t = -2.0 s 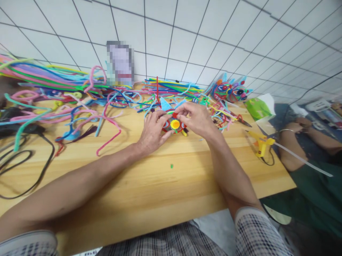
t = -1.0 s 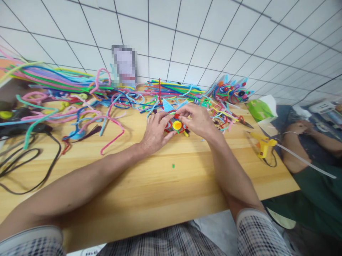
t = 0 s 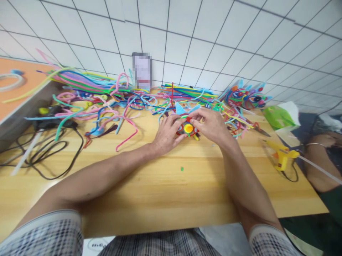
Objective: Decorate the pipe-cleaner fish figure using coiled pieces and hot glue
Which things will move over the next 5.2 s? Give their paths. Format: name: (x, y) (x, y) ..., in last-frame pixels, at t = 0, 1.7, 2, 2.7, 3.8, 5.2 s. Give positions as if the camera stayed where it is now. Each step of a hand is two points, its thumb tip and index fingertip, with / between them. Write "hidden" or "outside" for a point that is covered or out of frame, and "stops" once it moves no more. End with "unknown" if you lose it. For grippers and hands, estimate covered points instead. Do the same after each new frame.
left hand: (186, 134)/(187, 120) (177, 107)/(180, 104) (225, 211)/(204, 212) (199, 183)/(194, 194) (197, 209)/(184, 213) (156, 176)/(159, 170)
right hand: (193, 120)/(188, 119) (240, 141)/(233, 141) unknown

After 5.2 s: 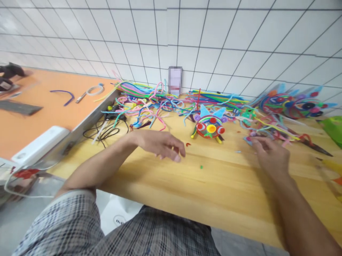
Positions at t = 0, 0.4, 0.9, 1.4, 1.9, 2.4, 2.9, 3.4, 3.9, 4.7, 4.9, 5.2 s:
red pipe cleaner: (199, 99) (199, 99) (199, 99) (199, 99) (199, 99) (199, 99) (198, 103) (188, 77) (191, 108) (214, 168) (211, 162) (213, 161)
left hand: (179, 159)/(181, 158) (149, 90)/(149, 93) (160, 107)/(159, 108) (162, 111)/(161, 113) (164, 104)/(161, 102) (177, 100)/(176, 102) (203, 98)/(197, 96) (186, 72)/(187, 74) (189, 101)/(183, 105) (213, 169)/(209, 166) (211, 163)/(207, 162) (212, 161)/(208, 160)
right hand: (253, 140)/(251, 141) (256, 138)/(254, 140) (273, 137)/(270, 137) (271, 138)/(268, 137) (268, 138)/(265, 138) (266, 138)/(262, 138) (262, 139)/(261, 140) (265, 139)/(264, 141) (269, 137)/(265, 137) (263, 138)/(256, 138) (259, 139)/(253, 140) (250, 146)/(244, 147)

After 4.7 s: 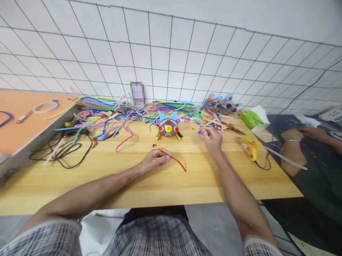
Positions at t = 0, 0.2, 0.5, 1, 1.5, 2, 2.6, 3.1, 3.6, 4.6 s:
red pipe cleaner: (173, 158) (171, 154) (172, 153) (169, 150) (173, 149) (168, 147) (167, 147) (156, 127) (142, 104) hidden
left hand: (172, 158)/(171, 158) (170, 154)/(169, 156) (170, 153)/(170, 154) (169, 151)/(169, 154) (166, 149)/(164, 149) (165, 146)/(164, 149) (162, 149)/(160, 153) (149, 130)/(146, 135) (134, 109)/(133, 112) (159, 106)/(161, 104)
right hand: (202, 129)/(200, 130) (200, 130)/(198, 132) (193, 136)/(191, 138) (176, 150)/(176, 152) (182, 148)/(181, 151) (169, 148)/(168, 149) (171, 147)/(170, 148) (184, 132)/(186, 135) (180, 137)/(180, 139) (188, 133)/(187, 133)

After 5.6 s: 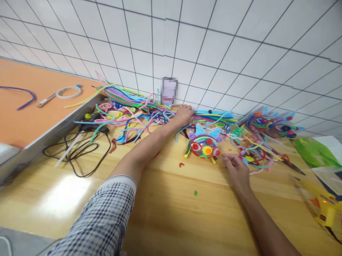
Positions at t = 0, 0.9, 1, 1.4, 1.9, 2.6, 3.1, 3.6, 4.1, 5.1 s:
small black coiled piece: (210, 112) (210, 112) (210, 112) (210, 112) (210, 112) (212, 114) (224, 112) (231, 147) (227, 152) (229, 145)
left hand: (192, 117)/(194, 112) (191, 119)/(193, 116) (191, 119)/(193, 117) (194, 118)/(191, 120) (197, 118)/(193, 121) (196, 120)/(194, 119) (195, 118)/(193, 117) (194, 118)/(192, 118) (194, 116)/(193, 115) (181, 92)/(178, 95)
right hand: (223, 157)/(222, 156) (222, 157)/(221, 157) (222, 157)/(220, 158) (222, 157)/(220, 158) (234, 133)/(232, 133) (214, 114)/(212, 114) (223, 114)/(225, 113) (230, 149)/(230, 149) (228, 153)/(227, 153) (234, 152)/(229, 150)

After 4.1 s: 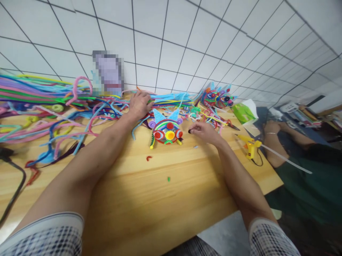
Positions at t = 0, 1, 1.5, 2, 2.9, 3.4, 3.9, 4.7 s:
small black coiled piece: (190, 131) (190, 123) stops
left hand: (153, 102)/(152, 101) (123, 73)/(120, 77) outside unknown
right hand: (190, 131)/(190, 131) (195, 129)/(191, 128) (200, 128)/(196, 127) (198, 129)/(194, 129) (196, 131)/(194, 131) stops

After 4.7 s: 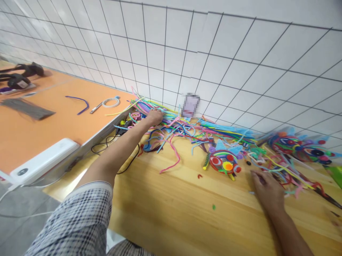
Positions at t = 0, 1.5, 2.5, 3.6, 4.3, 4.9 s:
light blue pipe cleaner: hidden hidden hidden (193, 114) (240, 210) (218, 200)
left hand: (161, 116)/(163, 115) (175, 112)/(175, 114) unknown
right hand: (252, 172)/(250, 172) (251, 172)/(248, 172) (251, 173)/(247, 172) (265, 172)/(260, 170) (243, 212)/(236, 209) (220, 200)/(216, 199)

